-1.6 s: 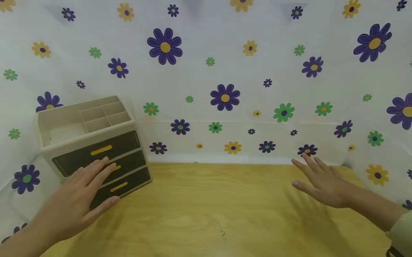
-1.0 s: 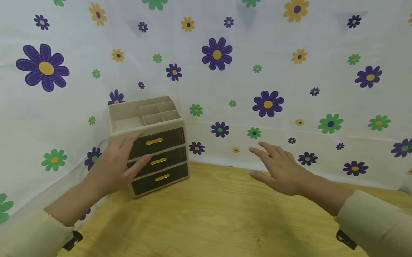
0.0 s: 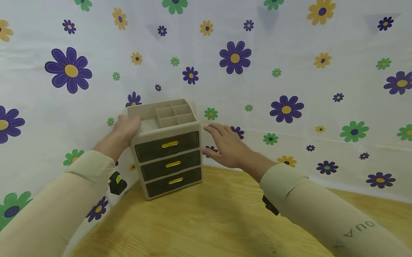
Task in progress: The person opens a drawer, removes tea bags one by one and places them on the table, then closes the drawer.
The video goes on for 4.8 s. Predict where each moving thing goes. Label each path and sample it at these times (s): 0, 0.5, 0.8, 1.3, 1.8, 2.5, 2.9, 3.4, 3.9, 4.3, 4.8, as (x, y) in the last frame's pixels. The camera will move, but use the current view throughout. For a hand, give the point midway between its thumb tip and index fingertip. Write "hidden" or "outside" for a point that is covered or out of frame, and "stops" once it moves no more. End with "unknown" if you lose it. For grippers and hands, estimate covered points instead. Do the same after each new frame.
beige three-drawer organizer: (166, 148) (167, 149) (171, 148) (186, 147) (216, 150) (273, 156) (297, 159) (302, 157) stops
translucent drawer with yellow handle: (169, 146) (169, 146) (171, 148) (183, 149) (215, 152) (274, 158) (299, 161) (303, 158) stops
translucent drawer with yellow handle: (173, 166) (173, 166) (174, 167) (186, 168) (215, 171) (270, 178) (293, 181) (299, 179) stops
left hand: (131, 118) (133, 118) (140, 120) (158, 121) (189, 123) (238, 129) (256, 128) (261, 125) (263, 126) (261, 127) (260, 130)
right hand: (198, 137) (177, 128) (183, 130) (197, 133) (231, 137) (290, 143) (317, 146) (324, 143) stops

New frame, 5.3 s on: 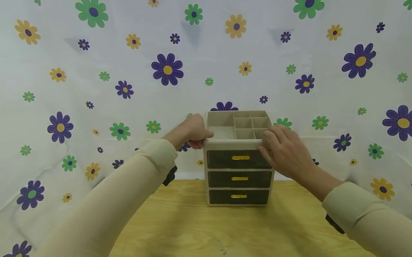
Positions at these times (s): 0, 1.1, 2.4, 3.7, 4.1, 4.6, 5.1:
translucent drawer with yellow handle: (240, 159) (241, 159) (244, 169) (245, 182) stops
right hand: (252, 141) (237, 155) (242, 168) (249, 178) (245, 168) (243, 175) (243, 171)

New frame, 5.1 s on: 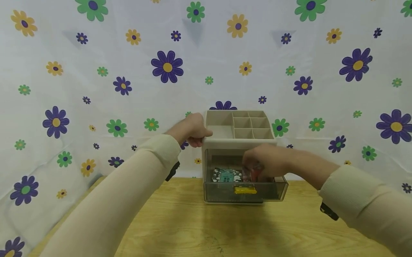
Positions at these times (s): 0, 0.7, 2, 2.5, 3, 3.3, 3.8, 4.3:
red and black tea bag: (256, 174) (272, 147) (294, 190) (292, 203) (289, 204) (290, 201) (289, 192) hidden
right hand: (242, 170) (263, 138) (279, 177) (279, 184) (276, 199) (275, 203) (273, 196) (274, 184)

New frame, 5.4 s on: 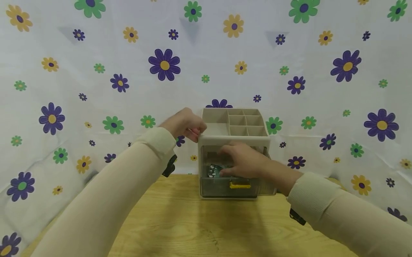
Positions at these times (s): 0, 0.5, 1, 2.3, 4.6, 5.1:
teal and black tea bag: (220, 171) (222, 171) (224, 169) (277, 125) hidden hidden
right hand: (213, 161) (211, 172) (216, 164) (274, 115) unknown

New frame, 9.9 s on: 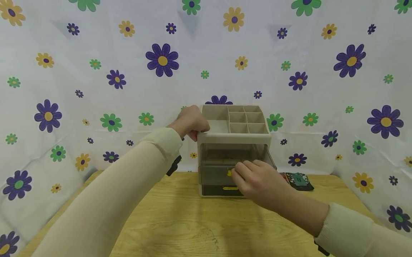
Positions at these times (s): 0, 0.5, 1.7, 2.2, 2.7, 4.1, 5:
translucent drawer with yellow handle: (237, 168) (236, 163) (235, 158) (234, 154) stops
translucent drawer with yellow handle: (232, 171) (232, 171) (232, 171) (232, 171) (232, 171) (231, 173) (233, 180)
right hand: (227, 172) (227, 164) (224, 157) (223, 152) (223, 149) (227, 168) (228, 180)

